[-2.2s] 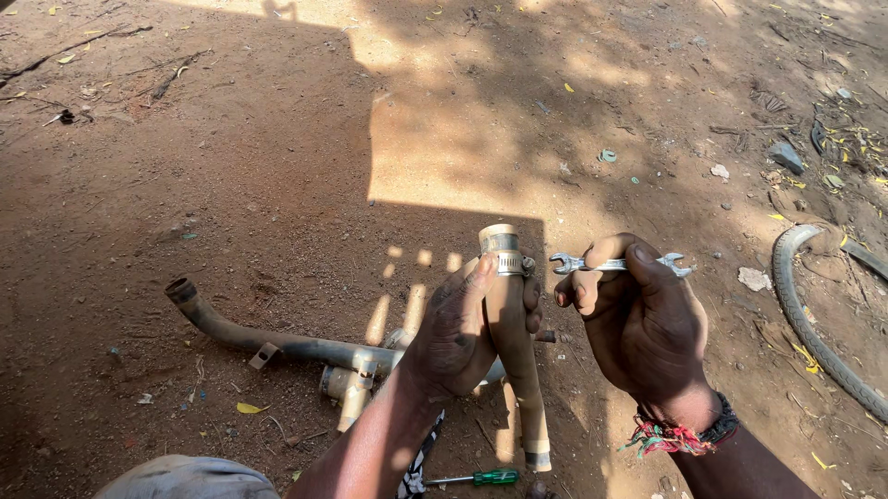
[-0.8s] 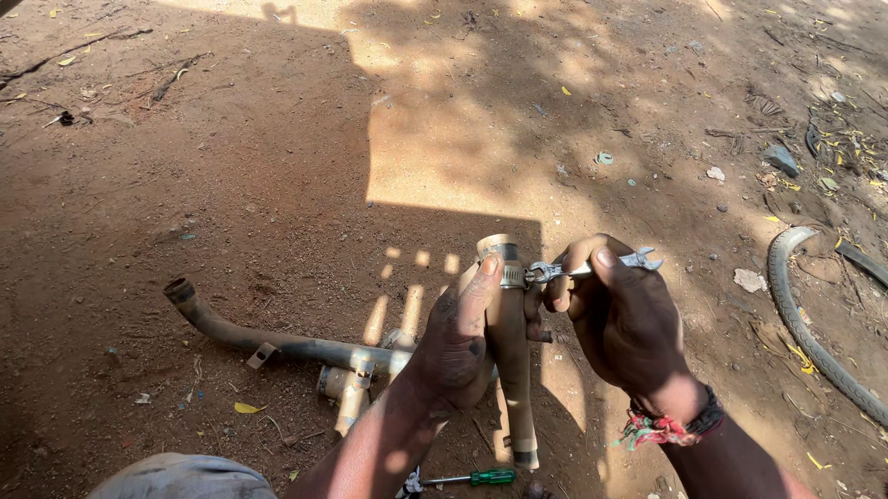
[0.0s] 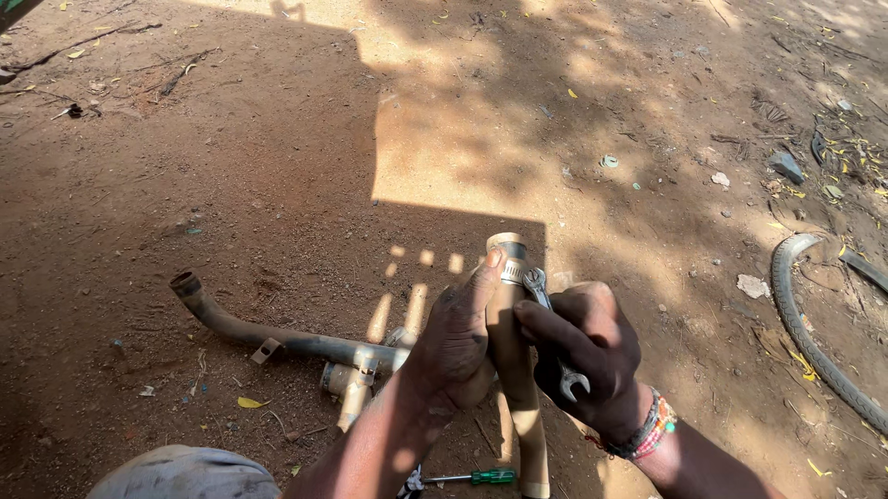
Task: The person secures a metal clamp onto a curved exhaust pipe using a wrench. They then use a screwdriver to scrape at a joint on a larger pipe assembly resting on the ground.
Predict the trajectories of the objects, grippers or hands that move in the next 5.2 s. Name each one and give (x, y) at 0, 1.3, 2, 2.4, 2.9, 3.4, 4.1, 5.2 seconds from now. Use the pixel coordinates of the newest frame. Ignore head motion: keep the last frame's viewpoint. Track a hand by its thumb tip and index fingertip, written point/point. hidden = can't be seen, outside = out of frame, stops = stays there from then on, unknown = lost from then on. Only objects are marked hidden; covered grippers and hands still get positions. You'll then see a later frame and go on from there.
small silver open-end wrench: (555, 333) (607, 277) (604, 282) (606, 305) (605, 279) (603, 306) (607, 279) (594, 276)
thin tan curved hose with clamps: (516, 363) (512, 350) (504, 344) (512, 359) (514, 348) (518, 348) (507, 351) (510, 366)
left hand: (484, 259)/(525, 285) (489, 257)/(527, 281) (481, 249)/(524, 275) (490, 259)/(527, 284) (492, 255)/(545, 283) (485, 258)/(534, 283) (491, 258)/(539, 277) (489, 261)/(532, 281)
right hand: (536, 332)/(531, 312) (615, 272)/(580, 277) (608, 280)/(566, 271) (577, 294)/(552, 286) (610, 278)/(566, 279) (585, 300)/(568, 285) (621, 284)/(587, 287) (591, 278)/(560, 282)

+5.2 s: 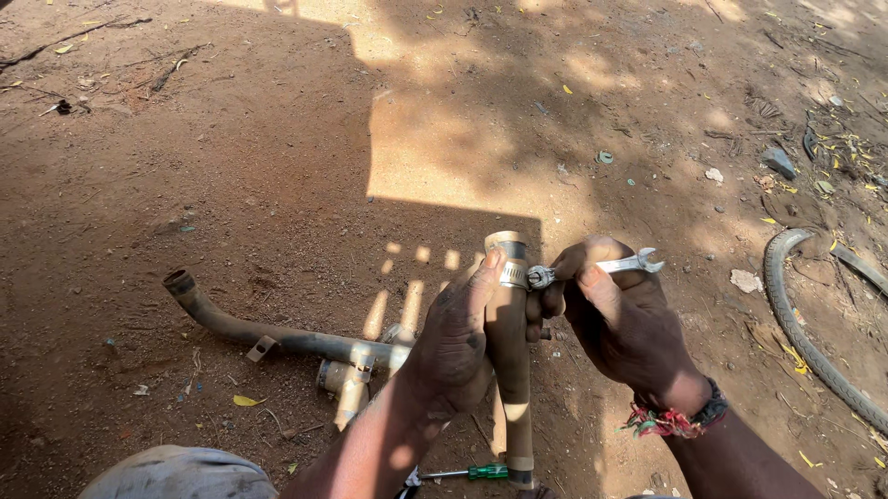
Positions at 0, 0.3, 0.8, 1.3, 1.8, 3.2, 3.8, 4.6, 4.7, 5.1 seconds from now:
small silver open-end wrench: (595, 269) (578, 310) (606, 277) (594, 276) (590, 267) (577, 313) (568, 346) (543, 351) (532, 352) hidden
thin tan curved hose with clamps: (511, 358) (505, 347) (503, 338) (502, 351) (499, 348) (467, 284) (489, 333) (500, 414) stops
long bent grey metal pipe: (333, 347) (333, 347) (333, 347) (333, 347) (333, 347) (333, 347) (333, 347) (333, 347) (333, 347) (363, 319)
left hand: (490, 253)/(533, 274) (475, 249)/(515, 267) (484, 247)/(527, 265) (509, 258)/(544, 283) (487, 246)/(520, 267) (341, 200)/(385, 203) (375, 272)/(394, 271) (404, 358)/(414, 374) (394, 346)/(406, 364) (399, 327)/(405, 340)
right hand: (593, 271)/(561, 275) (556, 293)/(545, 281) (606, 280)/(574, 275) (603, 276)/(581, 290) (586, 274)/(560, 276) (560, 315)/(552, 336) (549, 372)/(559, 371) (554, 372)/(538, 348) (538, 363)/(531, 348) (500, 341)/(499, 338)

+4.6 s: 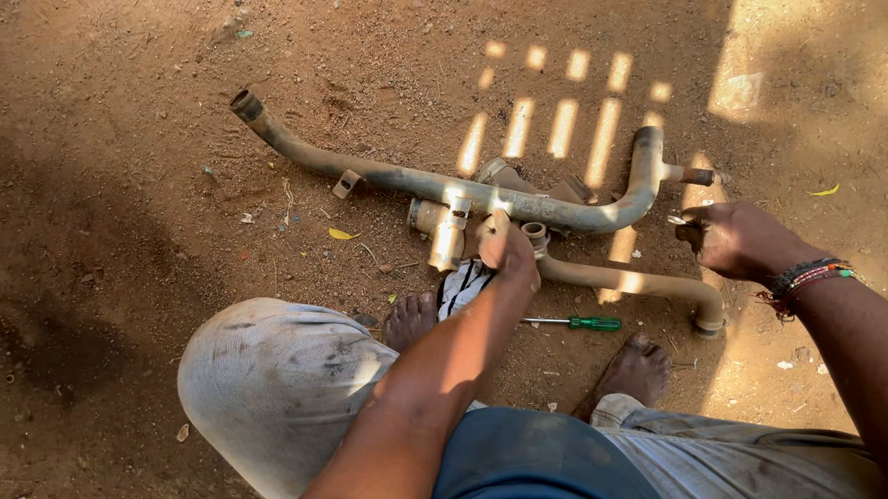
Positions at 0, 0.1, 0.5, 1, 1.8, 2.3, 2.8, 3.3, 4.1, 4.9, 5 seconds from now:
small silver open-end wrench: (687, 222) (672, 223) hidden hidden hidden (552, 261) (745, 265) (765, 260) hidden hidden hidden
long bent grey metal pipe: (465, 194) (465, 194) (455, 182) (475, 113) (469, 126) (471, 126) (449, 269) stops
large tan S-shaped hose: (511, 180) (511, 180) (511, 180) (511, 180) (524, 178) (524, 252) (647, 235) (730, 256) (790, 297) (785, 385) (773, 391)
black and white patterned rag: (465, 287) (465, 287) (465, 287) (465, 287) (465, 287) (489, 310) (508, 349) (523, 393) stops
left hand: (503, 213)/(514, 229) (493, 199)/(505, 218) (500, 174)/(506, 188) (456, 169)/(454, 172) (478, 133)/(490, 138) (478, 128)/(490, 150) (537, 92)/(594, 116) (718, 140)/(735, 112) (881, 367)/(833, 221) (765, 491)/(830, 333) (740, 487)/(826, 336)
right hand: (697, 250)/(681, 216) (678, 239)/(671, 216) (629, 204)/(627, 197) (535, 216)/(557, 196) (547, 218)/(555, 188) (562, 273)/(551, 254) (698, 311)/(691, 230) (705, 334)/(706, 227) (673, 300)/(708, 244) (700, 395)/(689, 272) (695, 409)/(686, 268)

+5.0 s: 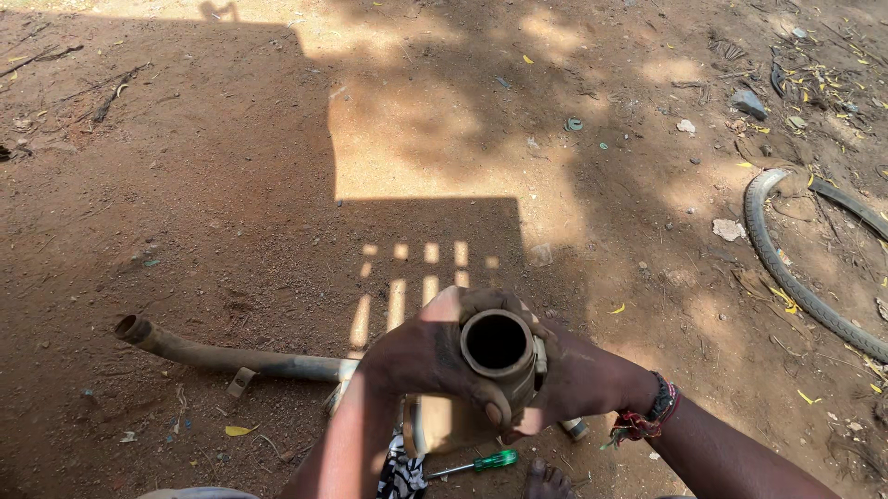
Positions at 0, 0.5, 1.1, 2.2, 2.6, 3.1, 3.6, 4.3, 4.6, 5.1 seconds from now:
large tan S-shaped hose: (497, 363) (479, 346) (503, 264) (507, 248) (508, 259) (504, 281) (474, 291) (430, 259) (427, 256) (421, 241)
short tan elbow hose with clamps: (336, 399) hidden hidden (375, 433) (429, 345) (429, 329) (433, 319) (371, 265) (367, 268) (339, 260)
black and white patterned rag: (402, 469) (402, 469) (402, 469) (402, 469) (402, 469) (402, 469) (402, 469) (402, 469) (372, 469) (351, 322)
left hand: (500, 428)/(529, 336) (457, 312)/(475, 253) (431, 243)/(416, 211) (400, 414)/(383, 418) (435, 377)/(430, 331) (402, 318)/(445, 306) (401, 313)/(449, 294) (300, 261)/(353, 227) (301, 257)/(334, 242) (253, 252)/(299, 227)
right hand: (519, 431)/(485, 335) (489, 358)/(475, 314) (514, 258)/(500, 251) (501, 233)/(511, 237) (502, 248)/(524, 259) (498, 280)/(512, 278) (492, 271)/(491, 274) (489, 349)/(476, 340) (396, 476)/(405, 470) (426, 271)/(411, 291)

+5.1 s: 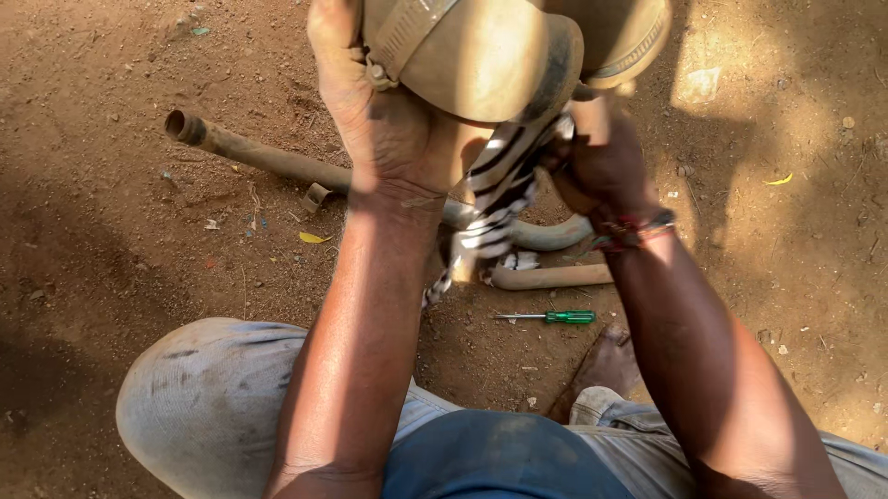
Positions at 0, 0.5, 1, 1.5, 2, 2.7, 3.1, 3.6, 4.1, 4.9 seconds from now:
small silver open-end wrench: hidden hidden (741, 71) (727, 86) (714, 101) (653, 120) (630, 147) hidden hidden hidden
thin tan curved hose with clamps: (576, 276) (576, 276) (576, 276) (576, 276) (576, 276) (576, 276) (576, 276) (576, 276) (583, 310) (632, 229)
large tan S-shaped hose: (617, 35) (611, 21) outside outside outside outside outside hidden hidden outside
short tan elbow hose with clamps: (465, 53) (430, 48) (483, 65) (458, 30) (471, 66) (467, 37) (459, 39) (391, 20) (324, 34) (290, 11)
black and white patterned rag: (499, 187) (590, 131) (689, 136) (661, 174) (728, 181) (664, 176) (588, 205) (539, 98) (479, 122) (491, 97)
green-handled screwdriver: (547, 316) (547, 316) (547, 316) (547, 316) (547, 316) (547, 316) (547, 316) (547, 316) (578, 274) (632, 202)
left hand: (332, 13)/outside (291, 8)/outside (398, 41)/(508, 1) (354, 10)/outside (367, 49)/outside (391, 48)/outside (382, 36)/outside (266, 47)/outside (265, 64)/outside (249, 50)/outside
right hand: (580, 91)/(548, 119) (640, 114)/(640, 128) (726, 41)/(661, 38) (669, 72)/(642, 64) (673, 90)/(636, 58) (621, 112)/(606, 83) (640, 96)/(575, 71) (548, 276)/(550, 269) (527, 300)/(525, 300) (623, 187)/(612, 182)

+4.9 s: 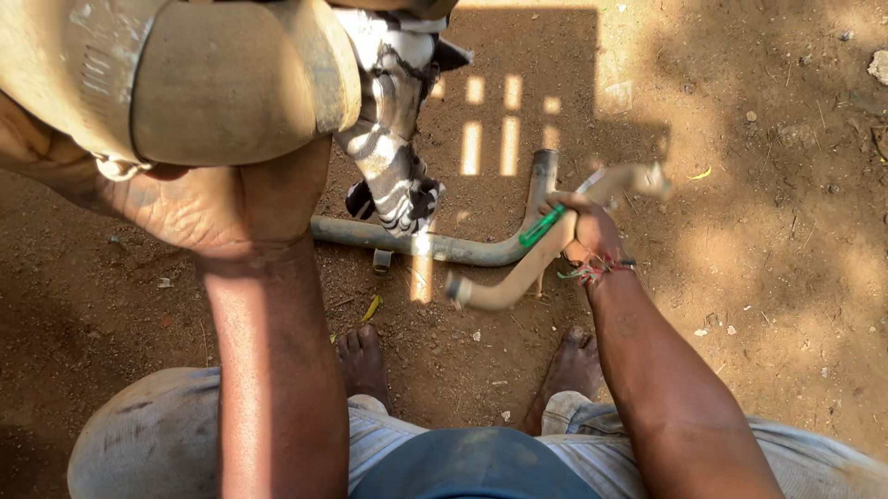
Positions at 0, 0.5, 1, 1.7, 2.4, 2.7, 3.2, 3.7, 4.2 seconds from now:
small silver open-end wrench: hidden hidden hidden (591, 196) (631, 104) (584, 44) (509, 129) (500, 185) (584, 256)
thin tan curved hose with clamps: (555, 238) (572, 261) (580, 274) (619, 266) stops
long bent grey metal pipe: (382, 237) (382, 237) (382, 237) (392, 196) (410, 204) (368, 168) (275, 108) (418, 190) (314, 173)
large tan S-shaped hose: (402, 7) outside (430, 150) (459, 111) stops
short tan elbow hose with clamps: (166, 76) (265, 44) (399, 117) (499, 177) stops
black and white patterned rag: (391, 132) (479, 120) (475, 169) (443, 245) stops
green-handled screwdriver: (558, 212) (568, 239) (580, 251) (596, 292) stops
left hand: (122, 119)/(125, 30) (235, 81)/(276, 22) (410, 130)/(414, 124) (490, 199)/(459, 148) (477, 196)/(478, 202) (399, 168)/(390, 133) (298, 139)/(304, 126) (411, 113)/(437, 104) (414, 124)/(428, 129)
right hand: (560, 196)/(551, 192) (563, 226)/(566, 234) (575, 244)/(600, 258) (578, 175)/(567, 185) (596, 79)/(597, 92) (541, 47)/(539, 15) (478, 117)/(466, 110) (468, 188)/(465, 194) (576, 272)/(577, 261)

